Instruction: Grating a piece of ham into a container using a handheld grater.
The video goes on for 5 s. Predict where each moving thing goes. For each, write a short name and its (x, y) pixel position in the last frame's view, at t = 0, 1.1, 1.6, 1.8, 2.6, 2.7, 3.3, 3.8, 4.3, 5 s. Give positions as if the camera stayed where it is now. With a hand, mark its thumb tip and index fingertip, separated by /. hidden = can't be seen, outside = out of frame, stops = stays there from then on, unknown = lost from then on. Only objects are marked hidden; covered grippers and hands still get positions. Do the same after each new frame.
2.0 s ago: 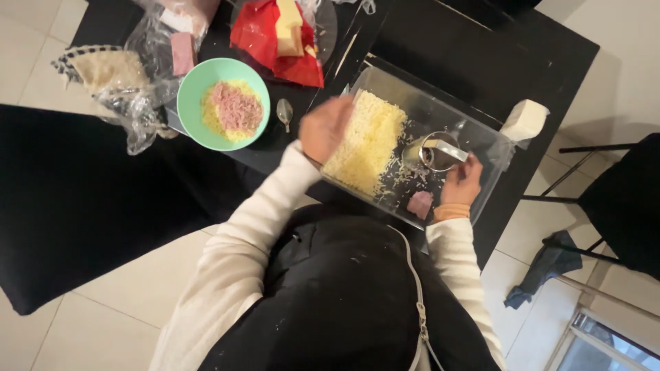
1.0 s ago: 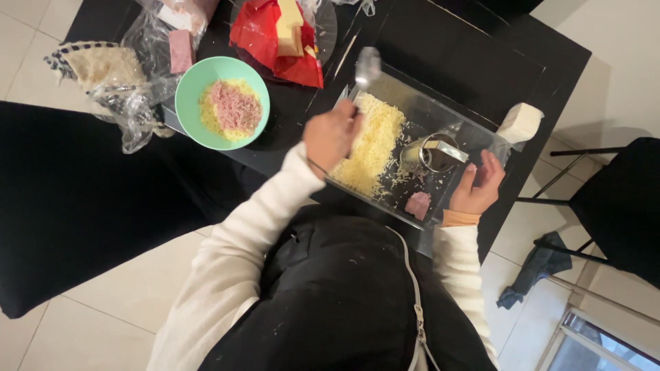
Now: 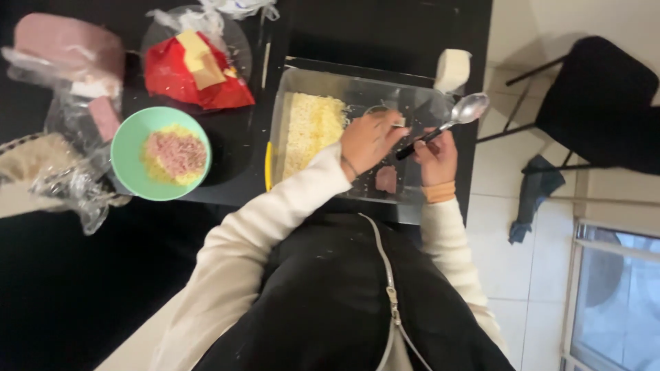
metal spoon with black handle: (448, 125) (403, 146) (403, 145) (405, 143) (408, 138) (411, 137) (406, 140) (416, 137) (404, 136) (402, 134)
cylindrical metal grater: (377, 116) (373, 105) (375, 114) (374, 114) (372, 113) (371, 115) (373, 113) (361, 104) (361, 112) (361, 111)
left hand: (406, 131)/(396, 121) (348, 86)/(343, 94) (353, 91)/(344, 102) (351, 89)/(338, 101) (345, 89)/(336, 101) (346, 91)/(339, 102) (345, 88)/(332, 103) (338, 91)/(332, 100) (345, 106)/(338, 112) (345, 106)/(339, 112)
right hand: (418, 141)/(425, 130) (408, 160)/(411, 151) (404, 154)/(405, 143) (407, 151)/(407, 141) (416, 150)/(412, 140) (416, 148)/(414, 137) (416, 151)/(409, 142) (432, 153)/(425, 143) (419, 152)/(412, 142) (420, 147)/(410, 138)

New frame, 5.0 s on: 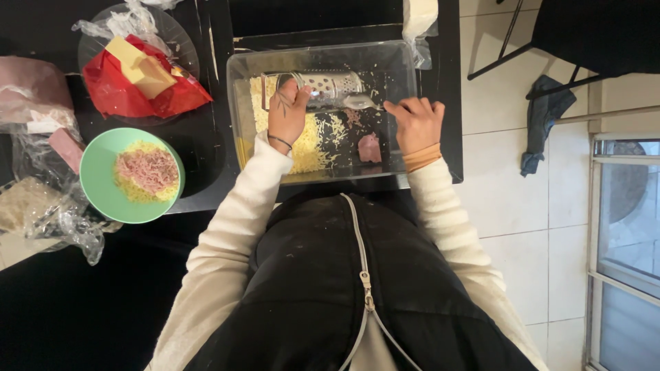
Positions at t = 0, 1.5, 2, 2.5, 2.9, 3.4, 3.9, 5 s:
metal spoon with black handle: (373, 105) (375, 105) (384, 95) (397, 91) (390, 92) (380, 93) (433, 93) (421, 111)
cylindrical metal grater: (325, 90) (320, 89) (321, 92) (320, 91) (315, 93) (315, 97) (316, 108) (324, 108)
left hand: (308, 87)/(304, 95) (305, 87)/(306, 90) (303, 89)/(307, 89) (302, 91)/(305, 92) (309, 109)/(307, 101) (314, 118)/(310, 107) (312, 122)/(311, 114) (319, 128)/(315, 116)
right hand: (400, 113)/(386, 106) (399, 111)/(388, 104) (410, 105)/(398, 95) (416, 103)/(409, 93) (399, 118)/(400, 108) (377, 127)/(380, 102) (424, 119)/(433, 106) (423, 132)/(433, 122)

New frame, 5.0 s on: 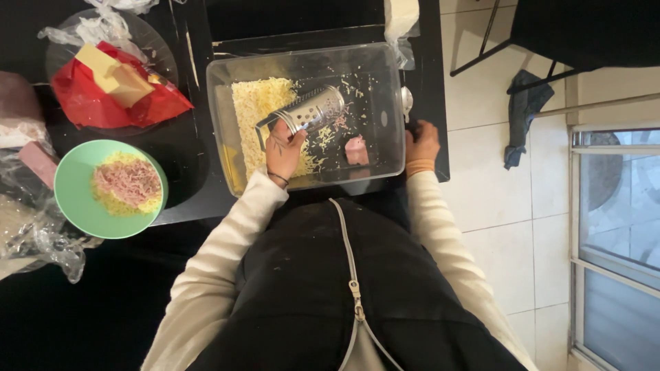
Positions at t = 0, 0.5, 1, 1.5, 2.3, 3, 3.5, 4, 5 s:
cylindrical metal grater: (309, 111) (307, 109) (312, 110) (314, 109) (315, 117) (314, 123) stops
small pink chunk of ham: (356, 150) (356, 150) (352, 160) (354, 151) (358, 132) (344, 119) (339, 118) stops
right hand: (409, 132)/(418, 122) (356, 128)/(359, 115) (347, 161)/(363, 156) (359, 155)/(366, 129) (358, 144)/(359, 115) (344, 129)/(349, 102) (335, 125)/(337, 106) (333, 124)/(340, 91) (337, 118)/(338, 103)

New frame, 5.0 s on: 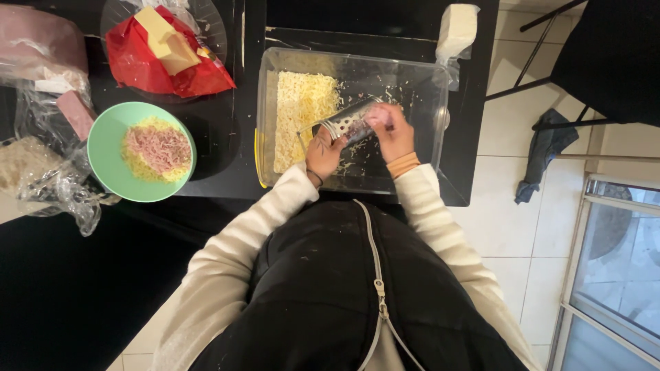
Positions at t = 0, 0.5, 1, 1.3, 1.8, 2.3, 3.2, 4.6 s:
small pink chunk of ham: (379, 115) (374, 117) (384, 107) (386, 112) (372, 117) (389, 112) (373, 118) (397, 118)
right hand: (373, 119)/(378, 105) (375, 120)/(373, 103) (382, 111)/(384, 95) (380, 114)/(384, 96) (370, 123)/(366, 109) (386, 111)/(386, 99) (371, 121)/(367, 109) (392, 114)/(392, 104)

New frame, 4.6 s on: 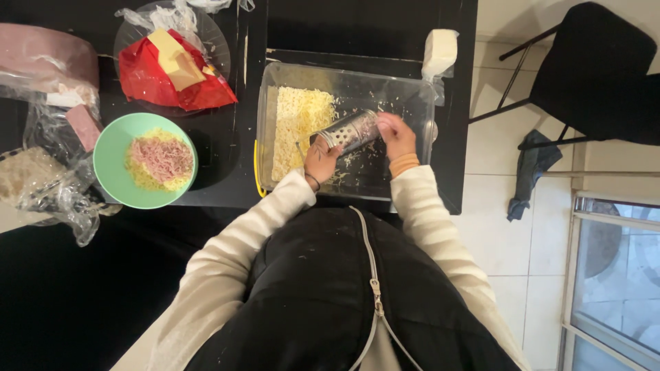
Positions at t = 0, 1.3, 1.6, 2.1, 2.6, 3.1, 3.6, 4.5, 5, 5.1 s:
small pink chunk of ham: (386, 127) (368, 128) (370, 125) (388, 127) (372, 129) (366, 130) (372, 120) (375, 125) (370, 129) (367, 132)
right hand: (381, 123)/(380, 114) (367, 131)/(364, 120) (368, 128)/(366, 116) (397, 116)/(392, 110) (374, 126)/(371, 116) (363, 131)/(361, 121) (369, 120)/(368, 112) (372, 127)/(380, 104) (367, 131)/(368, 117) (365, 133)/(364, 121)

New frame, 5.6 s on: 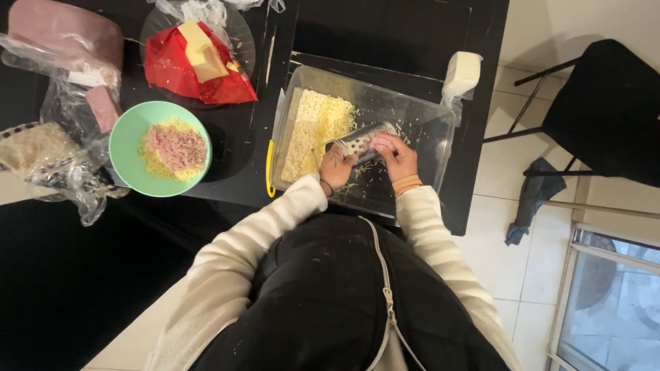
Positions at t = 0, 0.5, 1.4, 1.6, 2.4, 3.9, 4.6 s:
small pink chunk of ham: (382, 144) (386, 140) (382, 143) (377, 146) (392, 139) (386, 200) (386, 200)
right hand: (378, 146)/(379, 134) (385, 145)/(384, 131) (377, 147)/(382, 128) (375, 149)/(375, 133) (390, 144)/(388, 127) (387, 162)/(382, 138) (388, 164)/(381, 141)

